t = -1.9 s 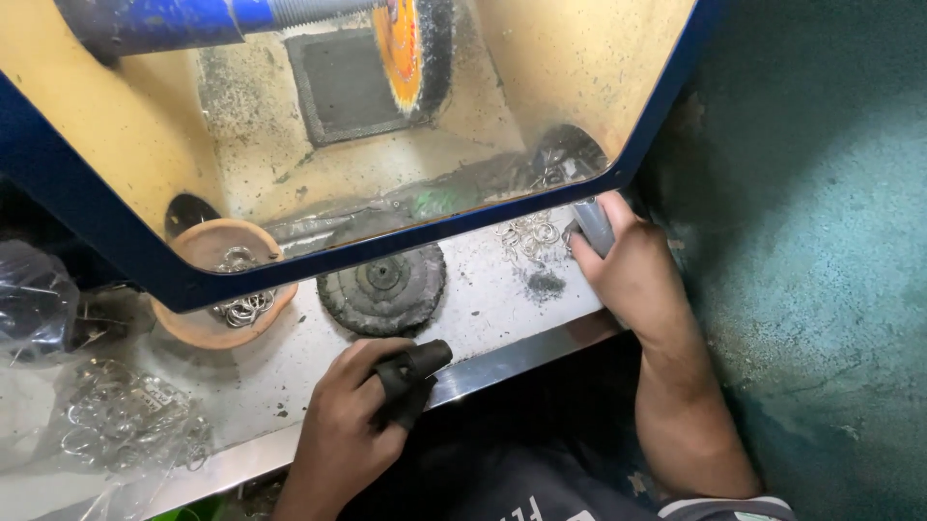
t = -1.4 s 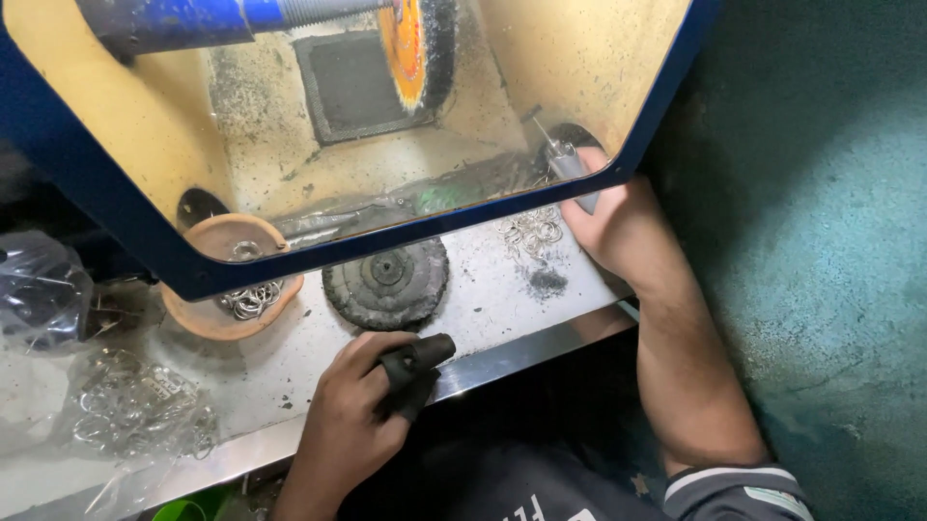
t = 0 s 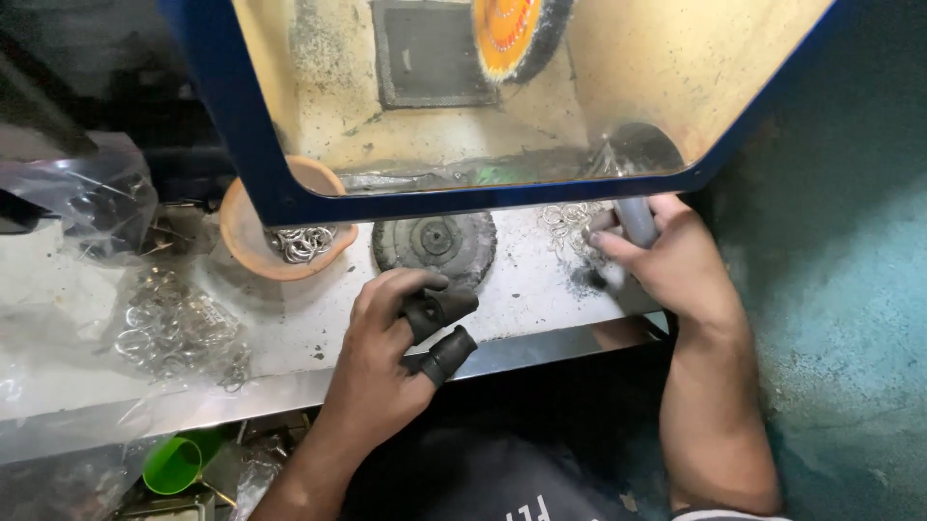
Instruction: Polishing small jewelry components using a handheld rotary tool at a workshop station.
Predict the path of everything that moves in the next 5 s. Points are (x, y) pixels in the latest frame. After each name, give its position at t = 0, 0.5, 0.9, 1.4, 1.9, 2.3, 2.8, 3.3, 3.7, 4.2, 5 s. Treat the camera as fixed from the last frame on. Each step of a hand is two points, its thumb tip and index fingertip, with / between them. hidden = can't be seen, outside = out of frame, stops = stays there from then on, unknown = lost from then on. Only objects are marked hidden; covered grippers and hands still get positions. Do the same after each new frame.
grey handheld rotary tool: (634, 219) (504, 230) (493, 269) (566, 216) (676, 236) (640, 217) (658, 233) (554, 247) (550, 241) (528, 246) (546, 281)
small silver ring: hidden (470, 264) (470, 274) (471, 285) (470, 289) (473, 286) (475, 287) (465, 289) (474, 283) stops
left hand: (466, 341)/(459, 294) (463, 322)/(434, 261) (455, 324)/(444, 288) (481, 307)/(464, 270) (480, 308)/(453, 280) (484, 311)/(470, 272) (484, 311)/(475, 270) (484, 310)/(447, 286) (485, 292)/(454, 280) (481, 291)/(449, 282) (474, 305)/(446, 286)
right hand: (596, 237)/(604, 225) (475, 265)/(494, 232) (476, 298)/(479, 238) (536, 242)/(572, 182) (616, 271)/(683, 202) (590, 260)/(632, 205) (613, 269)/(658, 204) (542, 259)/(558, 233) (539, 258)/(558, 229) (494, 289)/(538, 227) (533, 285)/(538, 261)

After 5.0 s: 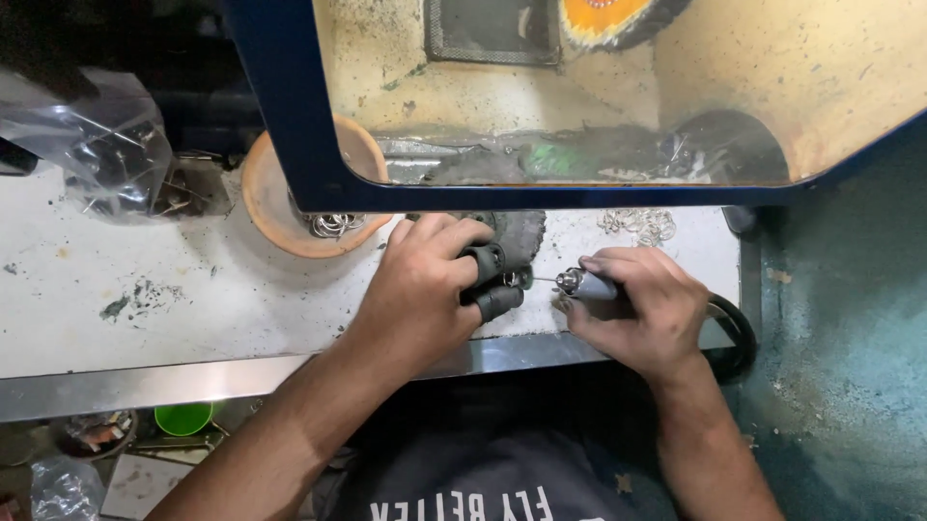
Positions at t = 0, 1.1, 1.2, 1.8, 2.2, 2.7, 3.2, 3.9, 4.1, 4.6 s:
grey handheld rotary tool: (594, 285) (581, 282) stops
right hand: (577, 286)/(589, 263) (552, 288)/(569, 261) (552, 289)/(568, 262) (549, 289)/(567, 261) (540, 295)/(563, 262) (546, 294)/(565, 261) (550, 295)/(573, 262) (545, 296)/(566, 263) (549, 294)/(567, 264) (550, 290)/(570, 262)

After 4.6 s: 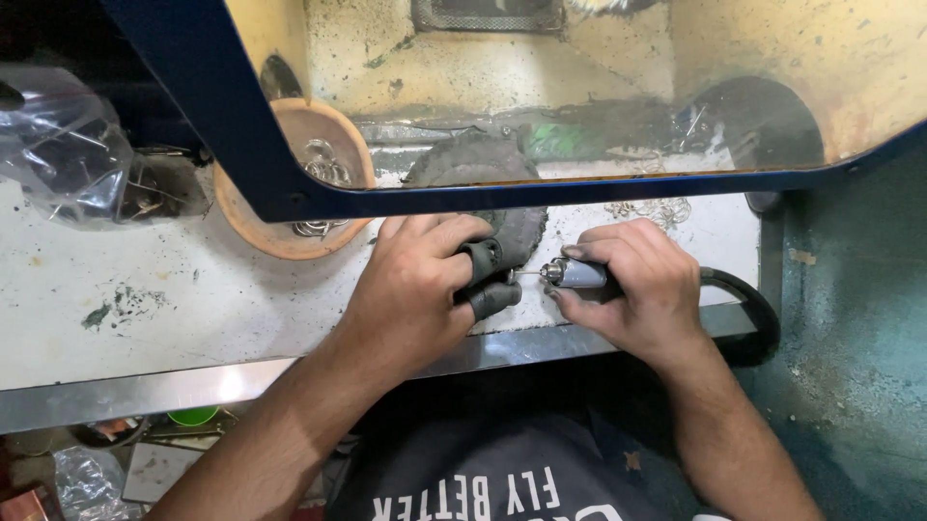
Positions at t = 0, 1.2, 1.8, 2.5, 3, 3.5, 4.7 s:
grey handheld rotary tool: (582, 274) (577, 276) (585, 274) (654, 254) (647, 256) (646, 270) (669, 276)
left hand: (514, 300)/(494, 266) (513, 297)/(486, 271) (514, 294)/(489, 267) (510, 296)/(461, 281) (510, 285)/(459, 296) (292, 270)/(268, 235) (446, 357)/(476, 309)
right hand: (553, 281)/(574, 251) (545, 290)/(568, 252) (553, 288)/(577, 254) (638, 250)/(662, 238) (629, 251)/(658, 244) (635, 263)/(659, 250) (647, 292)/(689, 246)

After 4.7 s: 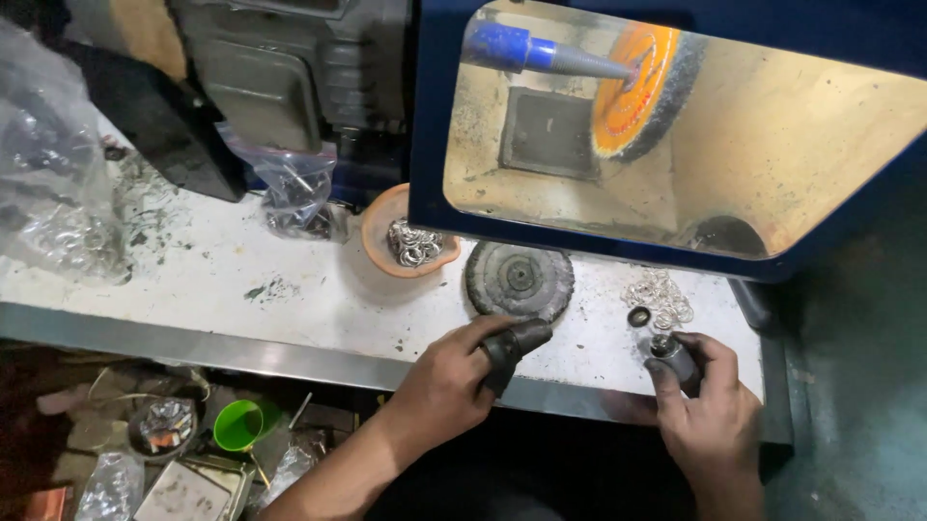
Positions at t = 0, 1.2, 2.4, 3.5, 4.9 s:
grey handheld rotary tool: (674, 359) (665, 322) (675, 303) (571, 303) (649, 309)
left hand: (484, 378)/(515, 335) (497, 346)/(506, 323) (488, 356)/(504, 333) (522, 350)/(513, 312) (552, 339)/(531, 320)
right hand: (654, 367)/(690, 338) (639, 321)/(666, 296) (647, 298)/(668, 268) (550, 324)/(568, 279) (630, 309)/(666, 301)

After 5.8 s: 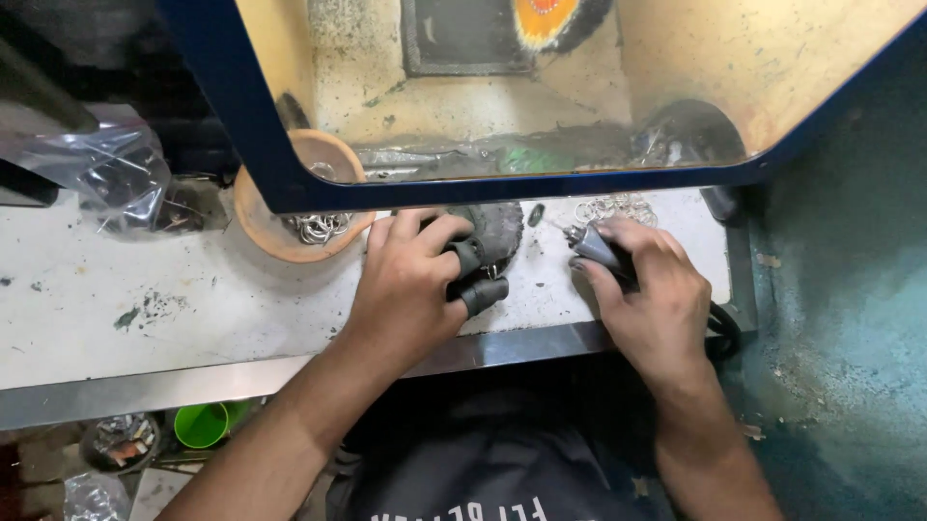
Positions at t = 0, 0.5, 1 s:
grey handheld rotary tool: (597, 249) (567, 273) (565, 272)
right hand: (581, 257)/(605, 235) (540, 277)/(567, 263) (540, 276)/(565, 259)

